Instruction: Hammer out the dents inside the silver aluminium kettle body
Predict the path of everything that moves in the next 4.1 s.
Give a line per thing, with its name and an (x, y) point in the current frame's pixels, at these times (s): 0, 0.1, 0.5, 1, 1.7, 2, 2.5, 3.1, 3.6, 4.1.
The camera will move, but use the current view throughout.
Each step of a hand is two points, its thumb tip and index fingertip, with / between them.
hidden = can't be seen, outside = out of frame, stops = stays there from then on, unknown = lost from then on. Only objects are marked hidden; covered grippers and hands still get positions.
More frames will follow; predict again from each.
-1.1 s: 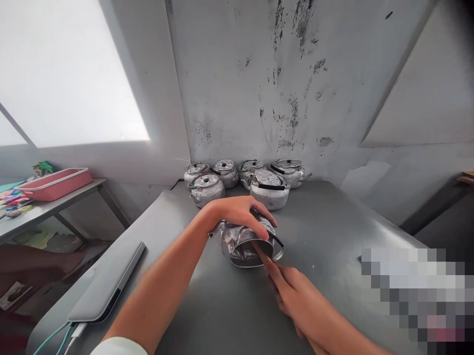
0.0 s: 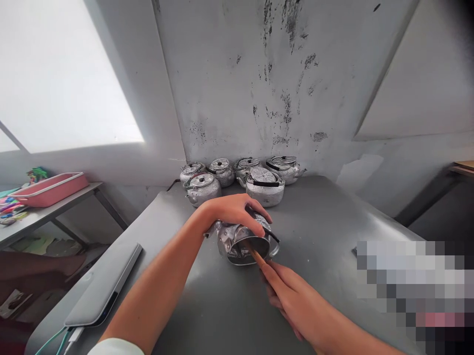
right hand: (261, 261)/(261, 288) (262, 260)/(260, 286) (262, 259)/(263, 284) (263, 257)/(261, 281) (265, 256)/(264, 281) (267, 257)/(265, 281) (271, 256)/(266, 281) (283, 285)/(261, 253) (268, 271)/(251, 251) (269, 267)/(253, 246)

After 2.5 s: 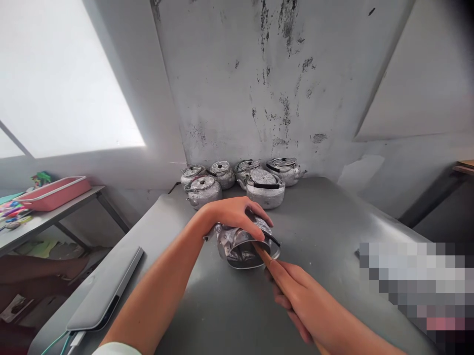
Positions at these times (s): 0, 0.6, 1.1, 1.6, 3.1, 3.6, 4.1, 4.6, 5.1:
right hand: (272, 258)/(267, 284) (284, 288)/(261, 255) (268, 273)/(252, 253) (269, 269)/(254, 249) (258, 258)/(251, 248) (261, 261)/(253, 251) (263, 256)/(257, 247) stops

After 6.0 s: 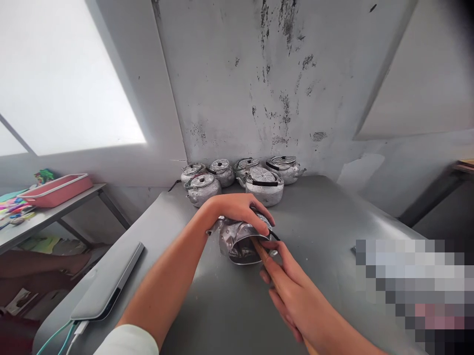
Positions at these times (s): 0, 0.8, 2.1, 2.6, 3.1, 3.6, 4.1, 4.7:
wooden-handled hammer: (270, 267) (264, 275) (268, 271) stops
right hand: (264, 251)/(257, 245) (259, 259)/(253, 268) (260, 256)/(259, 277) stops

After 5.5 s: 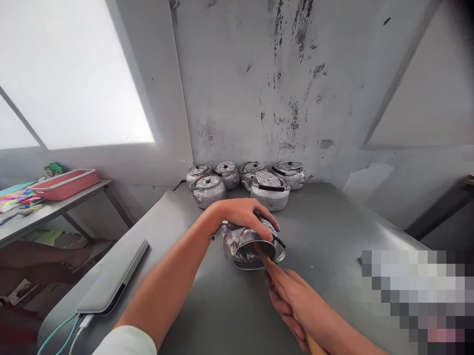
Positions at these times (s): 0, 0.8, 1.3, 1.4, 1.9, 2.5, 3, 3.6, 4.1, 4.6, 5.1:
right hand: (265, 260)/(265, 285) (264, 266)/(264, 291) (264, 260)/(268, 290) (264, 259)/(270, 289) (266, 256)/(270, 282) (266, 260)/(270, 287) (268, 260)/(270, 286) (269, 259)/(271, 285) (268, 260)/(273, 290) (263, 258)/(277, 290) (261, 256)/(275, 286)

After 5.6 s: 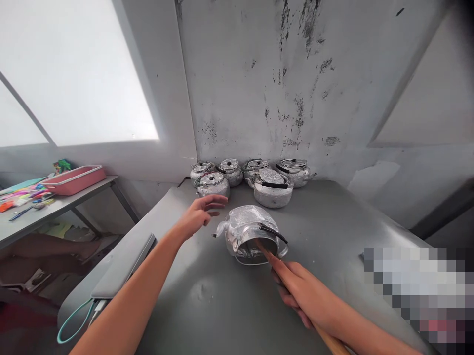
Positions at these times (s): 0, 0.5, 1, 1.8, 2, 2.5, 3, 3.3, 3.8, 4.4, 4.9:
left hand: (218, 221)/(230, 201) (250, 208)/(252, 204) (246, 216)/(251, 208) (245, 216)/(251, 209) stops
right hand: (269, 253)/(278, 282) (268, 258)/(271, 284) (266, 258)/(270, 287) (267, 258)/(275, 287) (269, 258)/(275, 287) (270, 256)/(277, 286) (269, 256)/(277, 286) (269, 256)/(277, 285) (268, 254)/(278, 284) (275, 262)/(273, 287) (269, 258)/(270, 286)

